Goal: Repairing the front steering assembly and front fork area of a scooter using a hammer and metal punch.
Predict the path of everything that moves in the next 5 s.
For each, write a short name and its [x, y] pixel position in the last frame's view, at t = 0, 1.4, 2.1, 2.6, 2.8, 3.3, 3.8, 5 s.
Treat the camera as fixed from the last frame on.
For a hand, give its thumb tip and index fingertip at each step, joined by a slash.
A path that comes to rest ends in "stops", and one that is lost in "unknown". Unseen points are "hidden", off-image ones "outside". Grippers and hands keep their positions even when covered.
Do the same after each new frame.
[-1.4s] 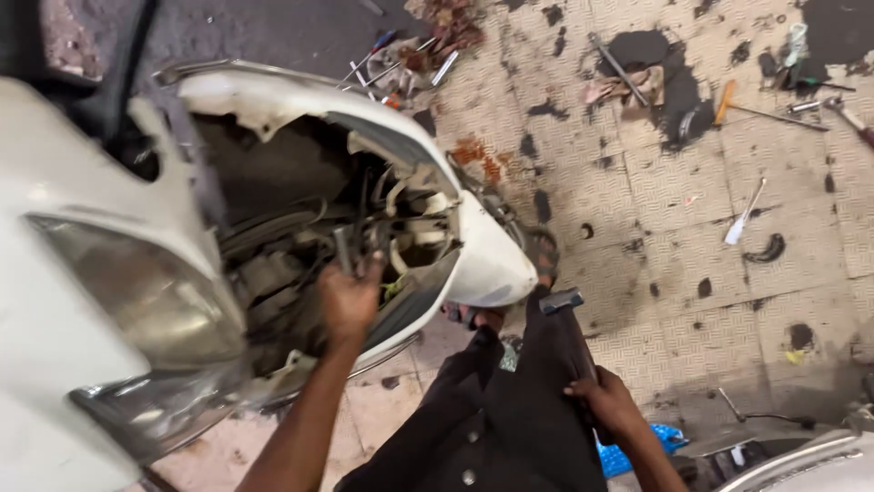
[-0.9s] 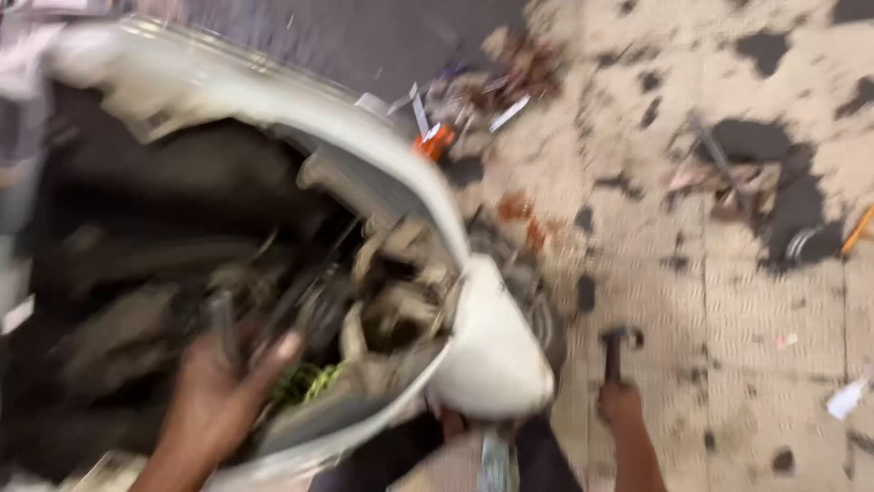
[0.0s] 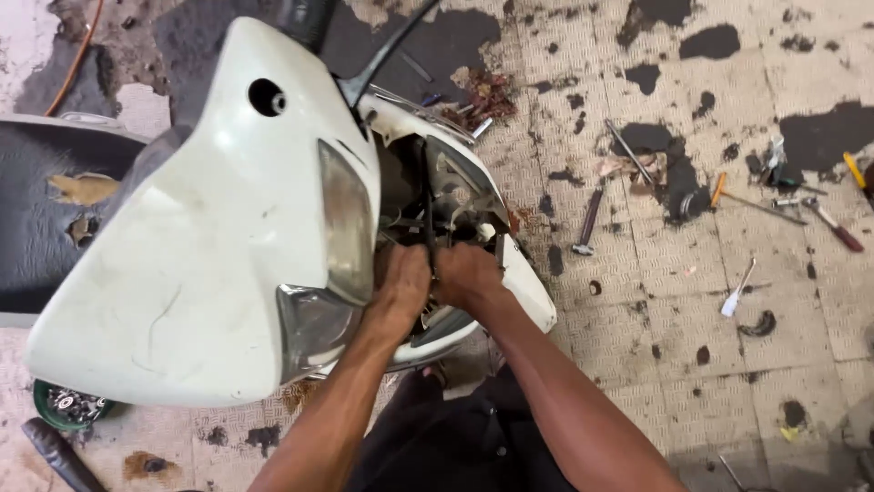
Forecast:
long metal T-handle wrench: [430, 243] [419, 243] [427, 247] [418, 251] [416, 255] [432, 245] [495, 194] [585, 339]
left hand: [423, 265]/[423, 268] [394, 278]/[390, 287] [386, 267]/[393, 272] [396, 280]/[395, 285] [395, 281]/[395, 285] [401, 290]/[406, 293] [461, 252]/[432, 203] [547, 266]/[555, 279]
right hand: [445, 282]/[453, 277] [431, 274]/[431, 267] [437, 272]/[435, 260] [424, 279]/[423, 265] [425, 291]/[422, 268] [438, 302]/[423, 261] [509, 234]/[494, 206] unknown

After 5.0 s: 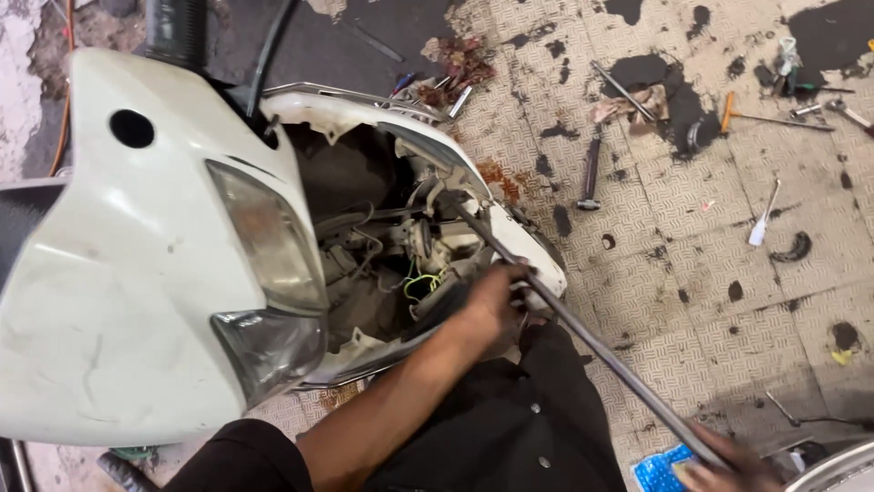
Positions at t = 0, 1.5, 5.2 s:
long metal T-handle wrench: [580, 332] [475, 279] [498, 299]
left hand: [526, 262]/[538, 274] [475, 288]/[477, 271] [490, 301]/[489, 290]

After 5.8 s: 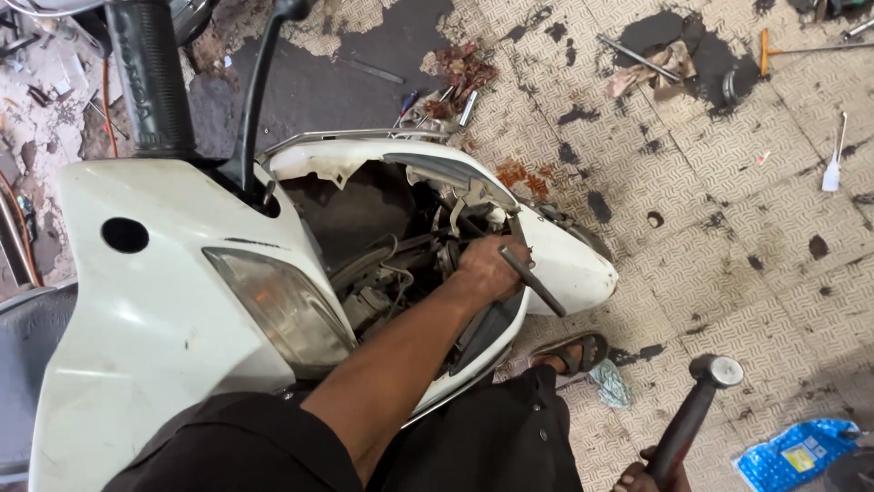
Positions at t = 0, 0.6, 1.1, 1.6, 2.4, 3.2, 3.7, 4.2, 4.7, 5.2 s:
dark-handled sledge hammer: [687, 421] [662, 402] [670, 408] [581, 368] [646, 424] [567, 349] [618, 414] [657, 422] [623, 414] [767, 424]
long metal T-handle wrench: [530, 280] [528, 266] [511, 270] [517, 266] [529, 266] [517, 281] [543, 281] [529, 266] [518, 260] [518, 252]
left hand: [520, 272]/[514, 273] [527, 256]/[528, 256] [513, 249]/[499, 263] [521, 238]/[506, 259] [533, 238]/[518, 252] [539, 249]/[541, 249] [549, 265]/[529, 277] [535, 246]/[520, 260] [530, 237]/[509, 254] [530, 224]/[511, 239]
right hand: [636, 473]/[645, 455] [619, 451]/[628, 436] [614, 469]/[622, 440] [544, 402]/[548, 393] [581, 408]/[586, 406] [546, 385]/[558, 395] [588, 458]/[596, 455] [624, 466]/[633, 473] [593, 460]/[600, 456] [654, 434]/[674, 427]

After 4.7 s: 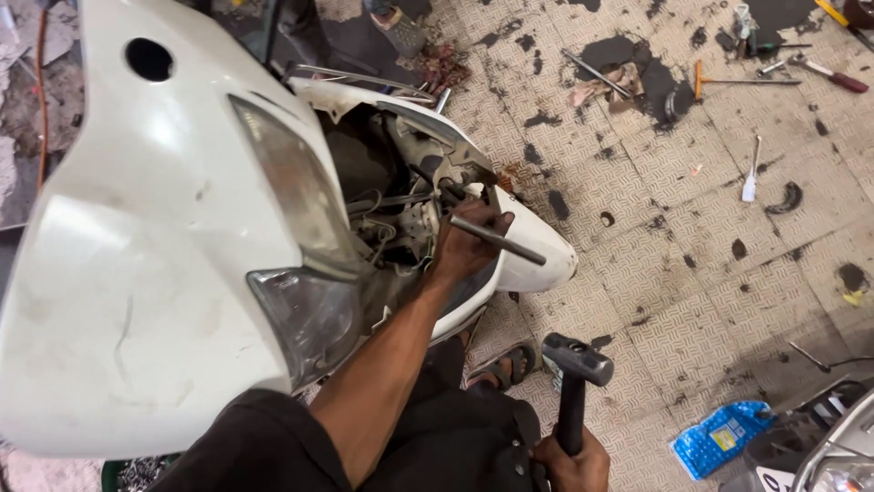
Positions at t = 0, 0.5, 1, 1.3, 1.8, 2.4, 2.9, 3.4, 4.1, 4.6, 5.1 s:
dark-handled sledge hammer: [572, 403] [711, 377] [553, 317] [593, 347] [571, 358] [567, 355] [593, 321] [594, 357] [573, 375] [569, 372] [572, 334]
long metal T-handle wrench: [496, 239] [497, 231] [497, 216] [503, 243] [495, 229] [494, 228] [487, 223] [497, 199] [490, 212] stops
left hand: [510, 218]/[487, 234] [512, 204]/[492, 219] [506, 222]/[495, 223] [509, 217]/[488, 235] [515, 202]/[487, 220] [513, 206]/[487, 222] [507, 205]/[484, 221] [506, 205]/[488, 215] [509, 199]/[483, 217] [513, 209]/[486, 221] [493, 217]/[487, 216]
right hand: [541, 447]/[547, 444] [613, 393]/[632, 383] [514, 353]/[513, 356] [549, 391]/[553, 392] [533, 403]/[541, 397] [523, 397]/[535, 389] [540, 354]/[554, 348] [539, 392]/[543, 402] [537, 421]/[542, 412] [535, 417]/[540, 408] [532, 378]/[534, 379]

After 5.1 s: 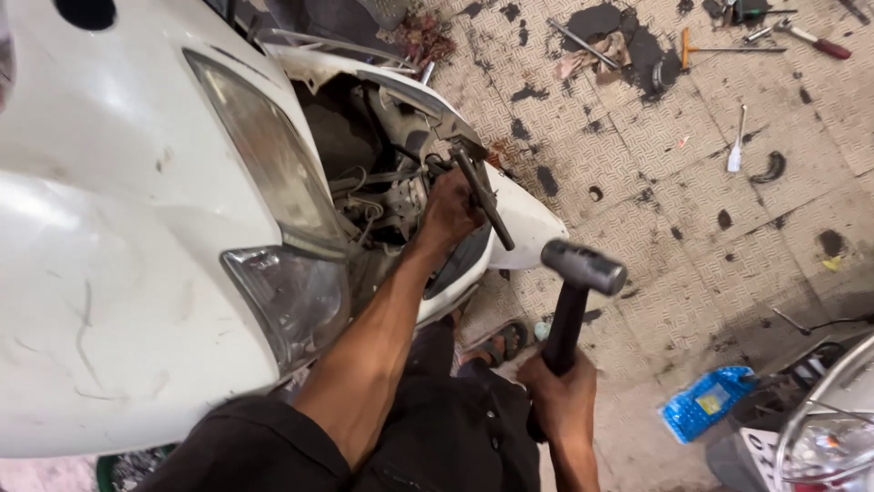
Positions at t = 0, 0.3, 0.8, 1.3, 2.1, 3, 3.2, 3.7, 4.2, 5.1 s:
dark-handled sledge hammer: [567, 323] [515, 271] [488, 302] [603, 378] [520, 150] [527, 198] [516, 213] [659, 186] [625, 160] [642, 224]
long metal T-handle wrench: [482, 198] [473, 188] [475, 160] [479, 201] [466, 211] [504, 196] [498, 210] [491, 227] [497, 222] [494, 217]
left hand: [485, 204]/[478, 203] [475, 206]/[479, 201] [479, 181]/[482, 194] [500, 197]/[484, 204] [489, 206]/[480, 204] [481, 207]/[493, 193] [482, 210]/[496, 191] [480, 201]/[482, 199] [480, 202]/[484, 210] [482, 190]/[484, 208]
right hand: [527, 367]/[529, 368] [488, 317]/[501, 291] [484, 366]/[474, 373] [568, 437]/[578, 414] [502, 205]/[505, 182] [487, 232]/[493, 226] [482, 240]/[484, 236] [616, 248]/[628, 198] [600, 173]/[595, 150] [617, 235]/[615, 212]

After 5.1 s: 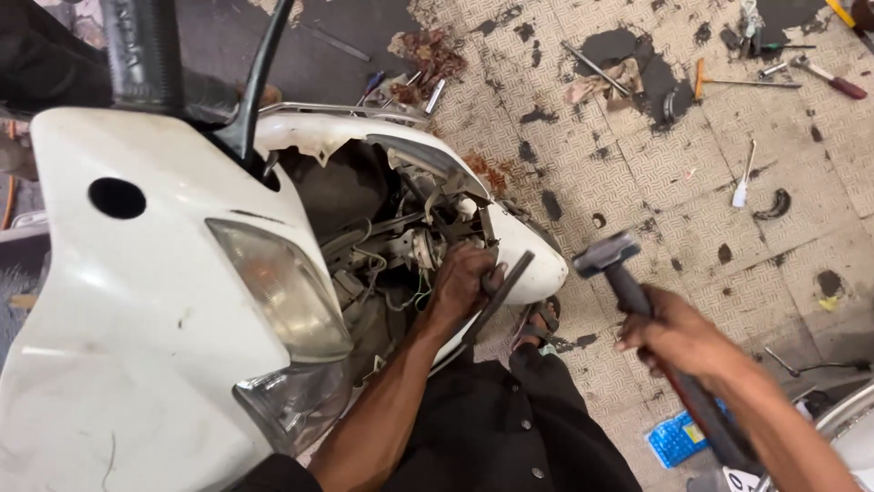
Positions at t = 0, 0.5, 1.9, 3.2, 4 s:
dark-handled sledge hammer: [646, 321] [635, 344] [613, 355] [528, 294] [539, 284]
long metal T-handle wrench: [498, 297] [495, 286] [489, 293] [500, 306] [486, 279]
left hand: [488, 274]/[489, 281] [494, 256]/[487, 276] [488, 269]/[486, 271] [508, 295]/[501, 279] [500, 269]/[485, 275]
right hand: [620, 333]/[620, 299] [609, 353]/[611, 324] [592, 358]/[592, 334] [541, 313]/[531, 286] [518, 304]/[521, 287]

